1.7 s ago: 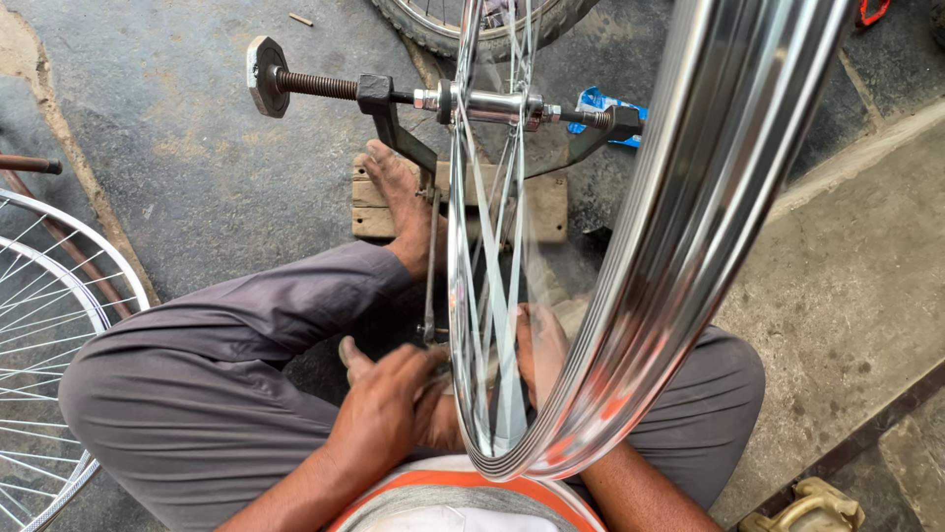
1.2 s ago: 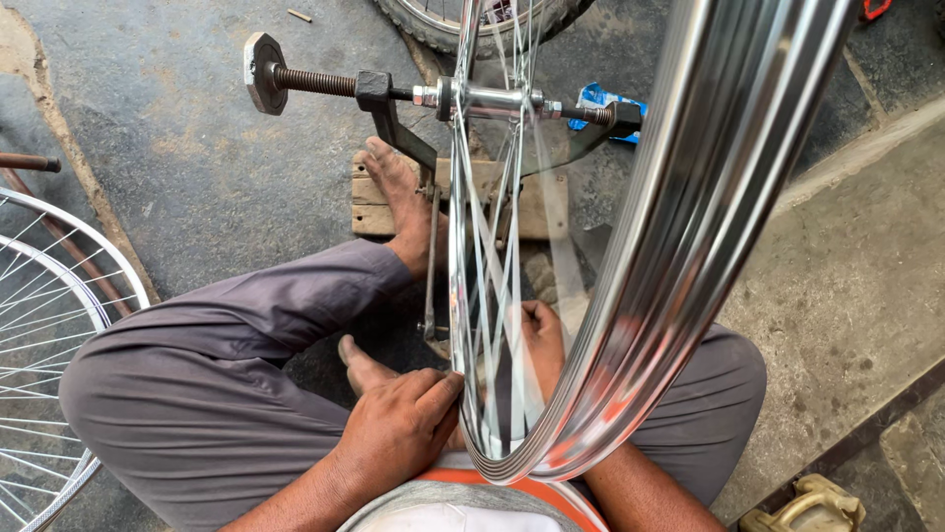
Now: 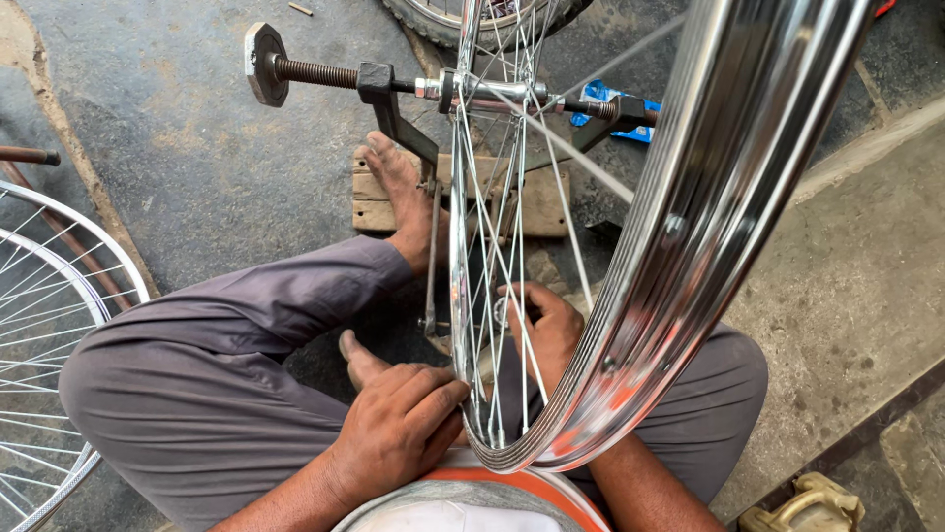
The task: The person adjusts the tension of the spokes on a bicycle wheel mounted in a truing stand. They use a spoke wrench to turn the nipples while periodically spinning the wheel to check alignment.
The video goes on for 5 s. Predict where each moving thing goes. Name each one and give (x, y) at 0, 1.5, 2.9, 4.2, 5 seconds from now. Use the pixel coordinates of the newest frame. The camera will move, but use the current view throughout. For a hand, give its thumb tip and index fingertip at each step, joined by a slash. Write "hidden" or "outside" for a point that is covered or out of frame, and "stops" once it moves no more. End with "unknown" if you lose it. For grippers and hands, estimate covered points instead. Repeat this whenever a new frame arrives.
chrome spoked bicycle wheel: (638, 232) (632, 226) (607, 224) (576, 111) (618, 230)
small round metal spoke wrench: (505, 310) (466, 301) (460, 311) hidden (460, 301)
left hand: (457, 418)/(460, 384) (461, 417)/(462, 381) (447, 374)/(454, 347) (460, 367)/(466, 341) (457, 411)/(460, 380)
right hand: (511, 304)/(509, 290) (460, 316)/(463, 296) (472, 313)/(455, 307) (457, 312)/(462, 286) (473, 300)/(456, 287)

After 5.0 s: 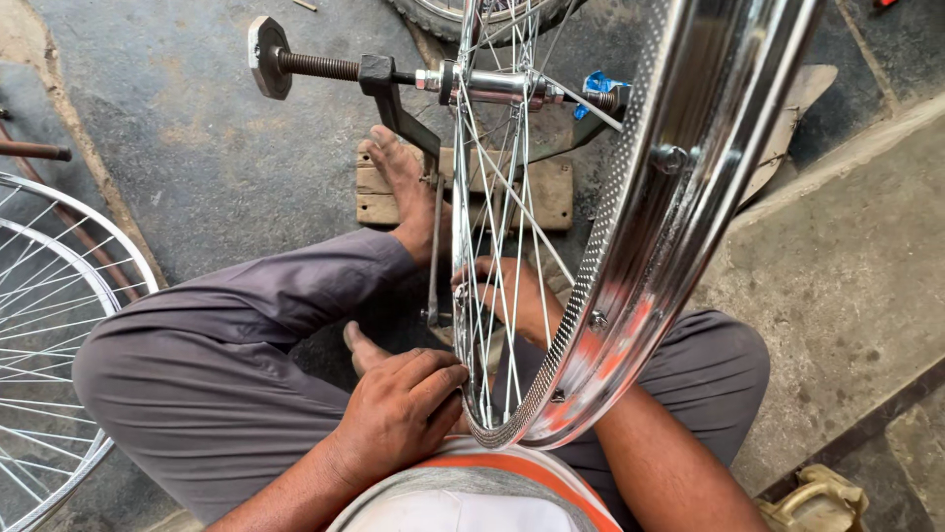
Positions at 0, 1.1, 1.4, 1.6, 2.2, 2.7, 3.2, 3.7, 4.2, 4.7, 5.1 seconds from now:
chrome spoked bicycle wheel: (620, 222) (627, 217) (643, 222) (652, 225) (657, 228) (654, 230) (647, 228) (643, 222) (624, 230) (628, 238) (621, 230)
small round metal spoke wrench: (464, 294) (465, 295) (467, 293) (466, 299) (474, 293) (467, 294) (460, 289) (457, 296) (455, 307) (460, 308) (454, 277)
left hand: (459, 401)/(462, 371) (457, 400)/(461, 368) (460, 399)/(463, 369) (460, 401)/(464, 369) (465, 415)/(466, 387) (467, 424)/(468, 394) (461, 414)/(464, 378) (456, 419)/(456, 374) (455, 320)/(470, 303) (464, 321)/(454, 296) (471, 285)/(452, 272)
right hand: (476, 293)/(460, 280) (470, 291)/(456, 283) (458, 304)/(463, 282) (448, 295)/(470, 283) (483, 295)/(480, 277) (469, 299)/(471, 277) (463, 295)/(461, 279) (470, 296)/(446, 293) (494, 410)/(497, 368) (470, 425)/(476, 390) (463, 379)/(471, 345)

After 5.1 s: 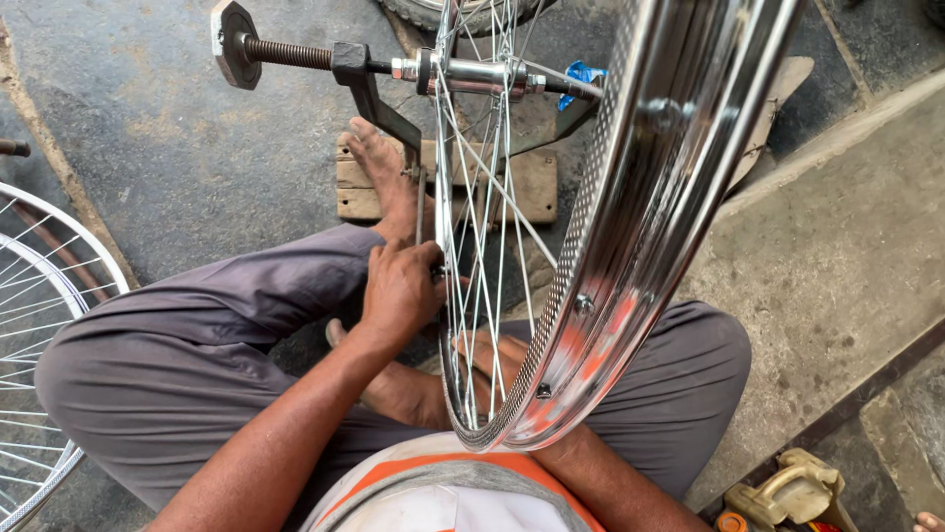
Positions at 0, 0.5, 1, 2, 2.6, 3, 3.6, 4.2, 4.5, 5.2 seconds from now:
chrome spoked bicycle wheel: (605, 222) (612, 220) (620, 217) (609, 225) (608, 219) (611, 218) (625, 220) (613, 224) stops
small round metal spoke wrench: (439, 272) (439, 293) (445, 292) (444, 286) (425, 290) (440, 294) (447, 301) (443, 302) (443, 303) (442, 314)
left hand: (456, 279)/(437, 267) (431, 295)/(438, 283) (448, 298)/(446, 285) (463, 299)/(437, 284) (415, 291)/(427, 269) (429, 299)/(437, 281) (452, 313)/(449, 300) (460, 314)/(436, 300) (459, 332)/(459, 301) (448, 336)/(449, 302)
right hand: (450, 375)/(457, 341) (465, 398)/(472, 359) (464, 396)/(464, 370) (465, 399)/(466, 356) (468, 405)/(470, 370) (467, 406)/(473, 366) (470, 410)/(473, 387) (464, 418)/(473, 380) (462, 429)/(475, 388) (458, 430)/(468, 407)

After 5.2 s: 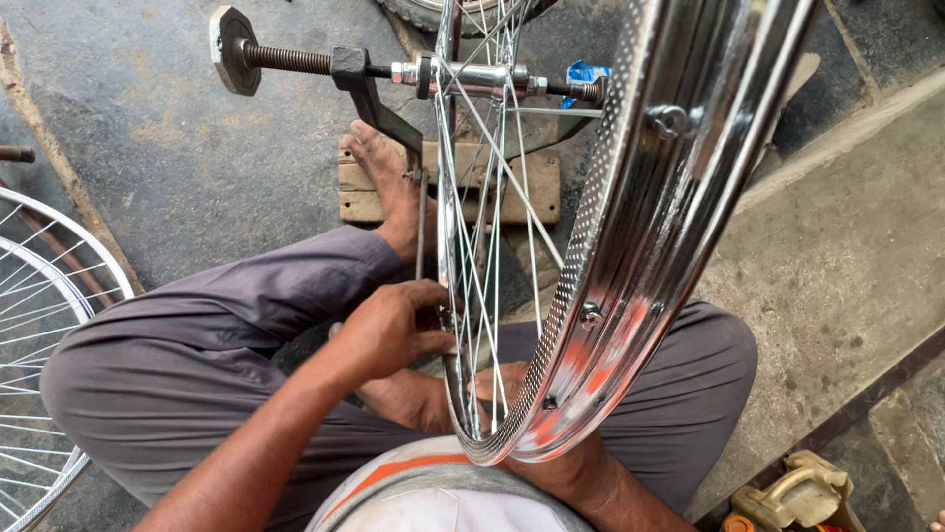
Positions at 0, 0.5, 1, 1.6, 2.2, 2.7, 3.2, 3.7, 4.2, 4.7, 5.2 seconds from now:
chrome spoked bicycle wheel: (613, 229) (626, 225) (623, 227) (611, 227) (611, 229) (612, 228) (614, 229) (629, 226) (631, 233) (613, 225) (622, 226)
small round metal spoke wrench: (444, 316) (445, 291) (449, 294) (423, 244) (401, 284) (420, 288) (444, 293) (450, 328) (450, 319) (443, 314) (447, 300)
left hand: (451, 339)/(452, 305) (444, 295)/(447, 277) (454, 308)/(450, 290) (433, 255)/(432, 232) (404, 288)/(403, 268) (419, 292)/(420, 272) (443, 302)/(445, 279) (444, 335)/(463, 316) (455, 337)/(450, 305) (450, 323)/(444, 297) (447, 307)/(444, 282)
right hand: (462, 434)/(471, 411) (468, 438)/(476, 412) (465, 434)/(473, 405) (492, 458)/(503, 420) (462, 417)/(471, 386) (466, 438)/(475, 403) (466, 434)/(474, 402) (479, 450)/(492, 417) (473, 450)/(487, 409) (476, 445)/(493, 382) (475, 435)/(493, 384)

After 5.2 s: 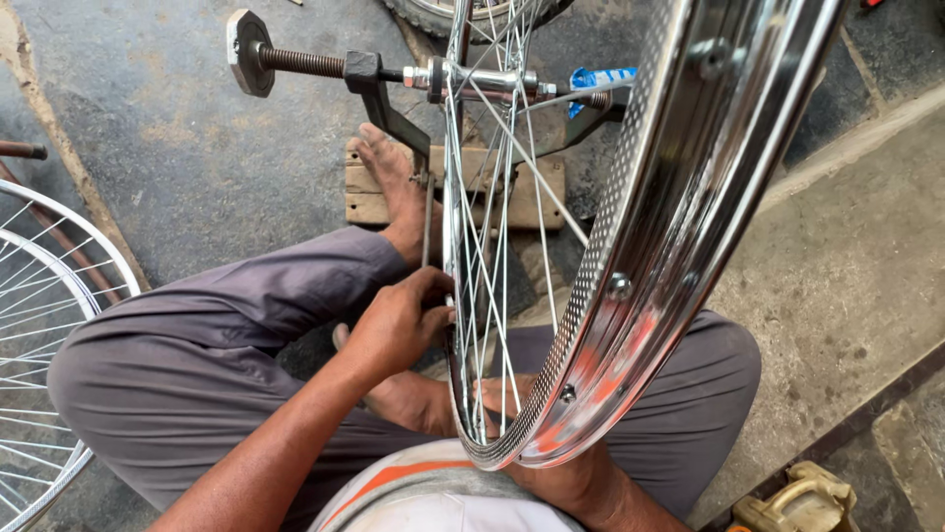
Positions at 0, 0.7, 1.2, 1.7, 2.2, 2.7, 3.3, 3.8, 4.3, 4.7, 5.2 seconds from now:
small round metal spoke wrench: (450, 303) (453, 303) (450, 301) (450, 300) (457, 311) (449, 282) (450, 279) (449, 286) (450, 273) (411, 246) (422, 288)
left hand: (451, 310)/(448, 285) (454, 310)/(468, 294) (442, 294)/(445, 278) (450, 303)/(455, 282) (464, 322)/(456, 303) (465, 301)/(459, 259) (463, 283)/(448, 262) (451, 301)/(459, 286) (454, 282)/(446, 259) (425, 256)/(411, 229) (424, 300)/(425, 274)
right hand: (476, 439)/(495, 388) (476, 437)/(483, 397) (494, 460)/(500, 426) (488, 455)/(494, 429) (493, 462)/(497, 430) (480, 446)/(492, 413) (477, 439)/(482, 402) (486, 445)/(497, 416) (469, 427)/(475, 395) (478, 445)/(486, 408) (471, 437)/(483, 397)

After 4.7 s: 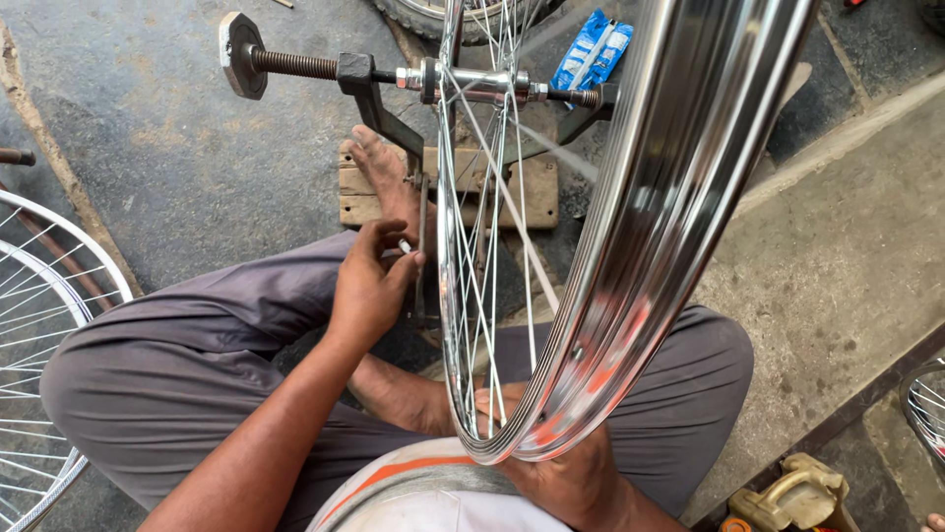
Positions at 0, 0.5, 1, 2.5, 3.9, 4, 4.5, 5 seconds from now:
small round metal spoke wrench: (406, 247) (417, 289) (447, 299) (443, 294) (448, 345) (454, 359) (447, 312) (414, 295)
left hand: (420, 257)/(406, 230) (420, 301)/(421, 276) (448, 311)/(444, 283) (444, 295)/(446, 281) (443, 355)/(471, 333) (441, 361)/(474, 343) (450, 328)/(444, 300) (427, 311)/(429, 278)
right hand: (476, 444)/(483, 408) (470, 436)/(480, 397) (471, 448)/(481, 396) (480, 456)/(488, 427) (480, 447)/(492, 412) (492, 456)/(496, 426) (468, 432)/(479, 382) (458, 387)/(461, 345)

